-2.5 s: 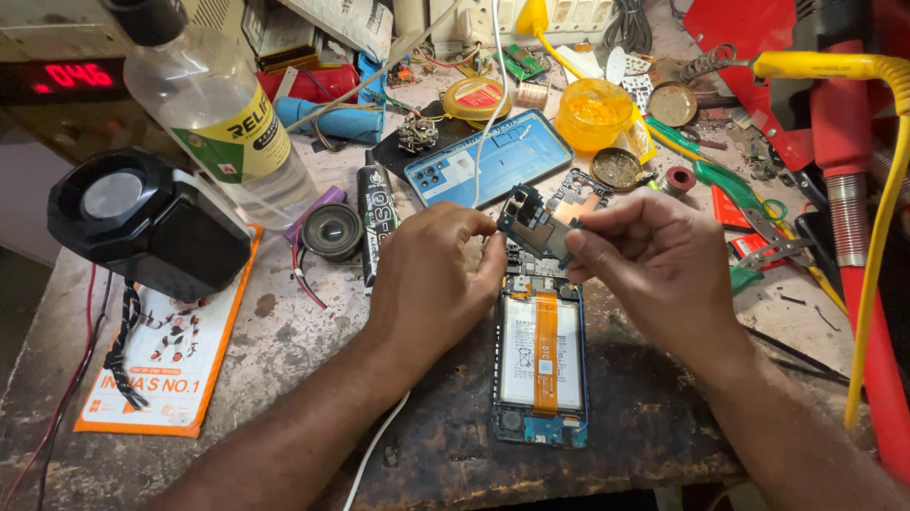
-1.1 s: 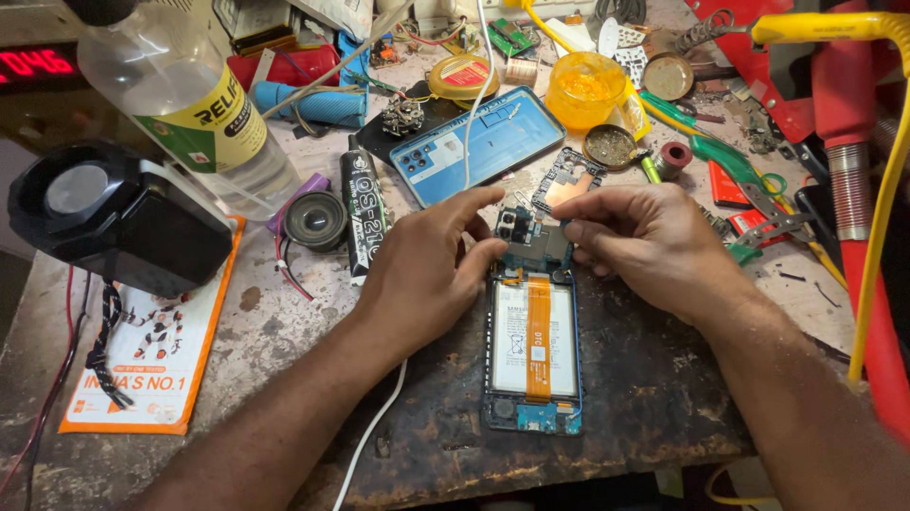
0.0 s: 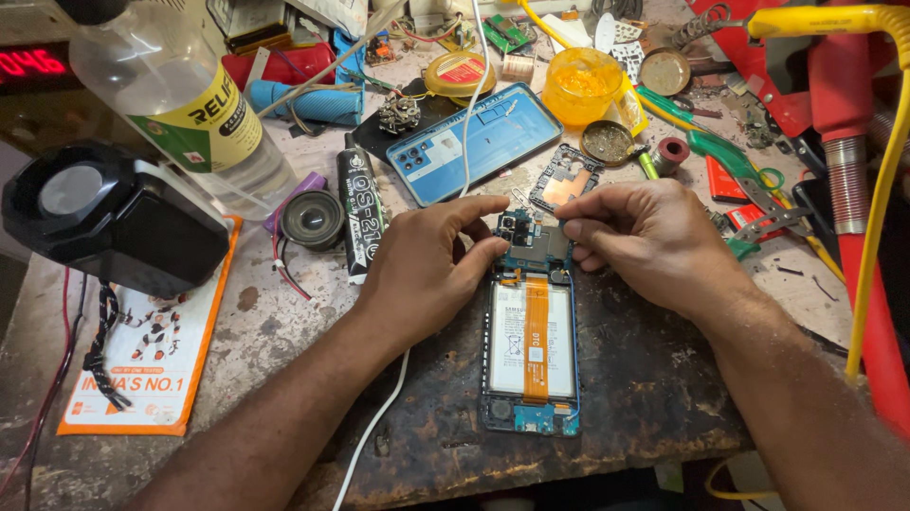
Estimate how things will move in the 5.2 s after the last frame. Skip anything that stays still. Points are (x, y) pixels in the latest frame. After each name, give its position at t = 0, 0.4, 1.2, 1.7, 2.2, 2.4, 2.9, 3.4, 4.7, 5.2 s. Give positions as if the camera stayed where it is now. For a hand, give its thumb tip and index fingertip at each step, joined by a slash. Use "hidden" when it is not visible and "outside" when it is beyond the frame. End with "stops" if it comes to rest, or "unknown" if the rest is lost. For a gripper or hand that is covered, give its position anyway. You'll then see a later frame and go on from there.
phone motherboard with cameras: (533, 240) (535, 243) (536, 244) (537, 251) (531, 254) (530, 254) (537, 256) (529, 257) stops
left hand: (501, 245)/(503, 202) (501, 245)/(503, 201) (586, 400)/(571, 336) (587, 389)/(575, 332) (494, 266)/(501, 218) (510, 274)/(509, 223) (550, 365)/(536, 244) (490, 256)/(487, 234) (517, 272)/(496, 237) (505, 257)/(496, 232)
right hand: (570, 229)/(559, 222) (572, 232)/(561, 224) (578, 232)/(567, 229) (580, 237)/(568, 234) (568, 243)/(554, 237) (567, 242)/(553, 235) (559, 253)/(560, 240) (568, 238)/(560, 231) (554, 256)/(528, 243) (572, 255)/(547, 242)

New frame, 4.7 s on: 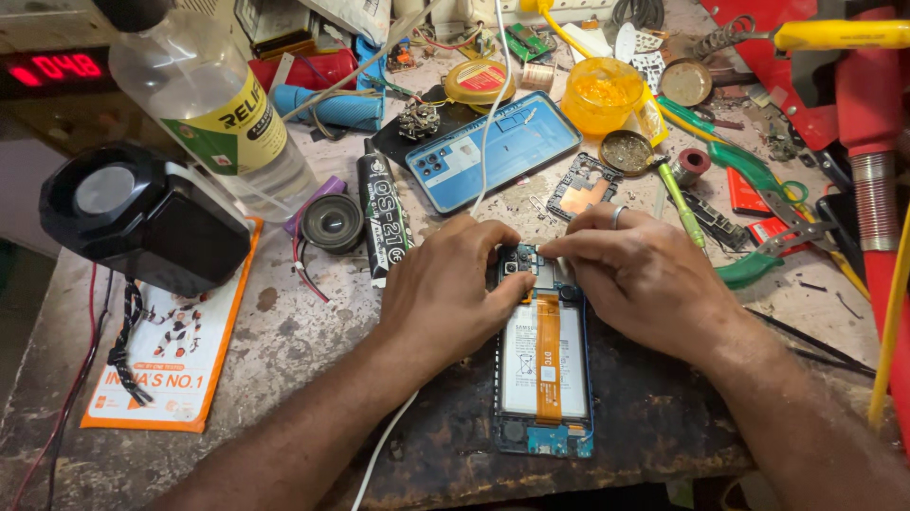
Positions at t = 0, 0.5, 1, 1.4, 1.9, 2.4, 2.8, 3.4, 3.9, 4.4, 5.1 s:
opened phone body with battery: (545, 351) (545, 351) (545, 351) (545, 351) (545, 351) (545, 351) (541, 348) (581, 316) stops
left hand: (531, 279)/(510, 243) (519, 264)/(510, 239) (516, 285)/(510, 241) (521, 283)/(515, 242) (525, 284)/(516, 241) (524, 265)/(518, 218) (523, 282)/(535, 249) (537, 299)/(542, 266) stops
right hand: (569, 264)/(543, 250) (587, 264)/(562, 250) (571, 301)/(532, 284) (583, 300)/(554, 290) (585, 309)/(558, 304) (597, 285)/(575, 257) (507, 426)/(588, 288) (584, 298)/(572, 274) (577, 307)/(563, 277) (575, 307)/(558, 280) (582, 311)/(552, 285)

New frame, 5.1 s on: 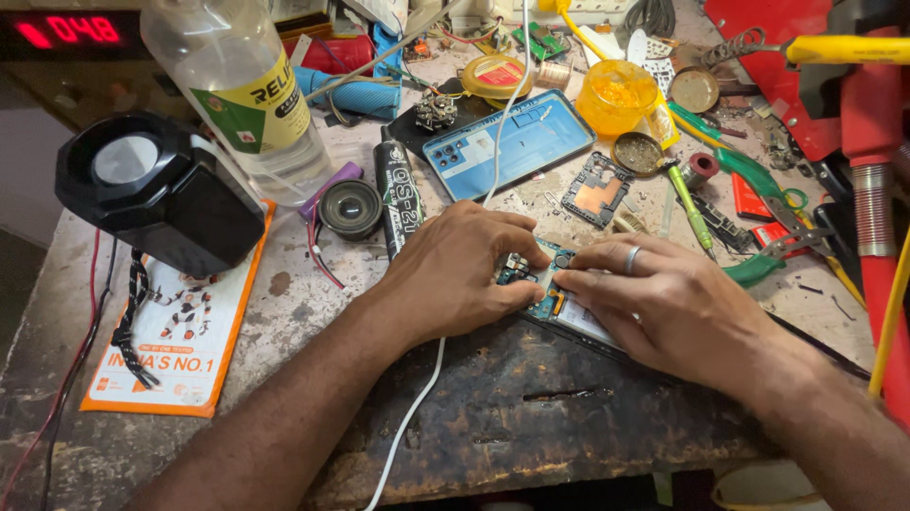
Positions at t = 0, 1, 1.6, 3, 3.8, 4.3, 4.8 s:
right hand: (586, 308)/(559, 281) (583, 314)/(554, 284) (586, 295)/(562, 271) (585, 296)/(562, 274) (586, 309)/(551, 283) (587, 260)/(572, 245) (586, 263)/(569, 248)

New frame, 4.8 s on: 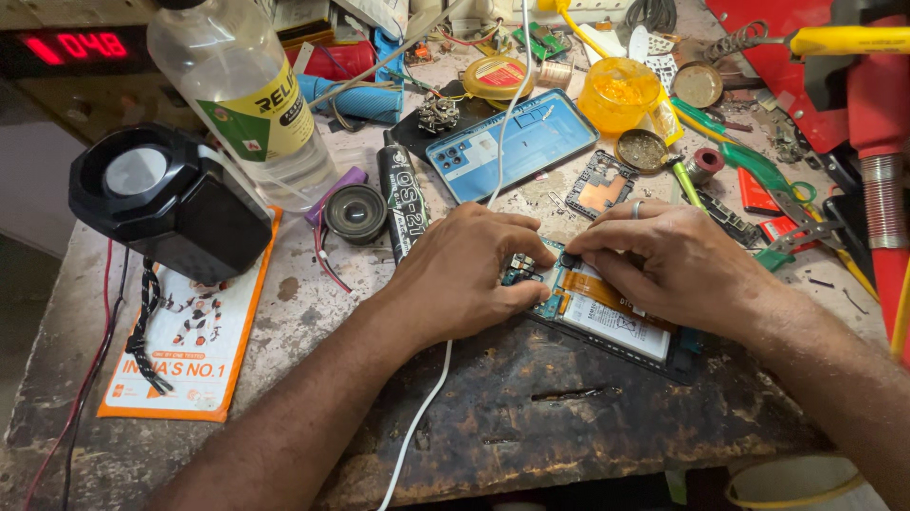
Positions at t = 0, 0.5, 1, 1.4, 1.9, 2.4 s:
opened phone body with battery: (603, 307) (588, 320) (600, 305) stops
green precision screwdriver: (690, 192) (690, 192) (690, 192) (695, 203) (716, 158) (629, 197)
left hand: (542, 298)/(542, 265) (538, 296)/(542, 263) (541, 274)/(551, 250) (544, 274)/(549, 252) (528, 258)/(540, 248) (536, 277)/(535, 250)
right hand: (592, 261)/(575, 247) (586, 281)/(561, 243) (724, 227)/(722, 204) (698, 209)/(700, 195) (704, 171)/(774, 63) (592, 225)/(625, 183)

